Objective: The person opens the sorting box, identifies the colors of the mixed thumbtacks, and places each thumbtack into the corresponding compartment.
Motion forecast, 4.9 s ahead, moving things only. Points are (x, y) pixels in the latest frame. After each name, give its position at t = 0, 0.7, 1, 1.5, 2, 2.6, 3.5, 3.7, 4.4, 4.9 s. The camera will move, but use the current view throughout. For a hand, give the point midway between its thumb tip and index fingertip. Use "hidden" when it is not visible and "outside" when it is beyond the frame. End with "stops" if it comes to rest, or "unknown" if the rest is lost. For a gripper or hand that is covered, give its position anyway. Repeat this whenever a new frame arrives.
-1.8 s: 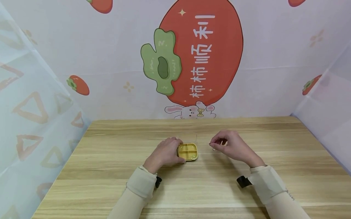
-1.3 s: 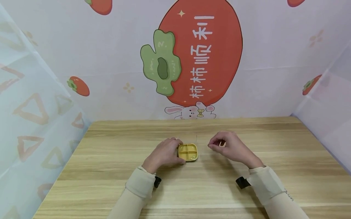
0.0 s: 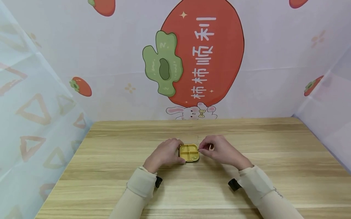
copper thumbtack: (199, 150) (189, 153) (187, 154) stops
right hand: (197, 152) (186, 155) (184, 156) (183, 157) (183, 157) (187, 155) (204, 147) (206, 146) (212, 148) (214, 149)

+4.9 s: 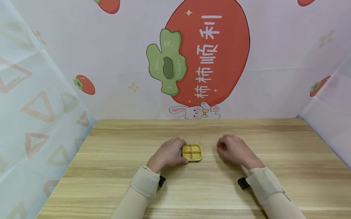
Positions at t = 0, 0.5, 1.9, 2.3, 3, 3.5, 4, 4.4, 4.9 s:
copper thumbtack: (218, 150) (218, 149) (209, 147) (199, 147) (190, 155) (190, 157) stops
right hand: (217, 149) (218, 150) (209, 148) (198, 150) (187, 157) (187, 159) (187, 158) (193, 155) (202, 150)

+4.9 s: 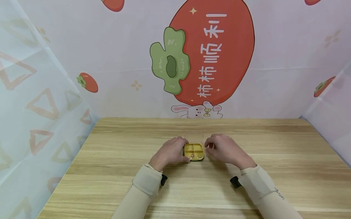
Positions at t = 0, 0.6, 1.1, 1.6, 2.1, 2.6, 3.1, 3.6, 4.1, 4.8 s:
gold thumbtack: (234, 145) (234, 145) (234, 145) (234, 145) (234, 145) (234, 145) (234, 145) (229, 144) (218, 145) (202, 145)
right hand: (204, 150) (209, 148) (215, 145) (225, 142) (233, 143) (235, 146) (235, 146) (229, 145) (218, 146) (202, 147)

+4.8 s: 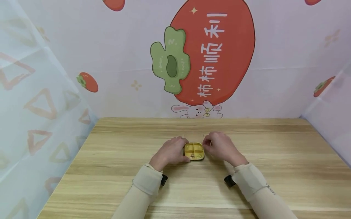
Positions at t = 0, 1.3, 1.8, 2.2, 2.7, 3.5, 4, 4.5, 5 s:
right hand: (202, 147) (199, 148) (199, 148) (203, 146) (212, 140) (227, 141) (228, 143) stops

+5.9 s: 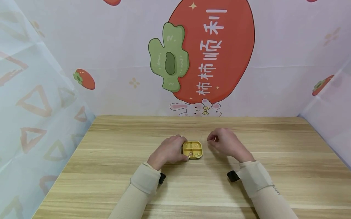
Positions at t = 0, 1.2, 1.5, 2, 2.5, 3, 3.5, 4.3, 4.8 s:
gold thumbtack: (208, 142) (199, 145) stops
right hand: (207, 142) (196, 146) (197, 146) (200, 145) (208, 143) (221, 140) (224, 142) stops

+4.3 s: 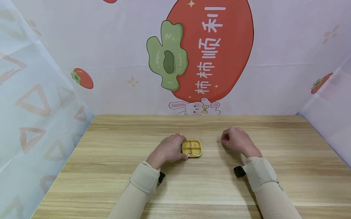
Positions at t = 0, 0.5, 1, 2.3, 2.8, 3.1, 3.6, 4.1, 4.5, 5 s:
silver thumbtack: (222, 141) (221, 141) (219, 140) (203, 140) (193, 143) (190, 143) stops
right hand: (221, 142) (221, 142) (220, 141) (202, 143) (191, 146) (188, 145) (189, 146) (188, 145) (188, 145) (192, 146)

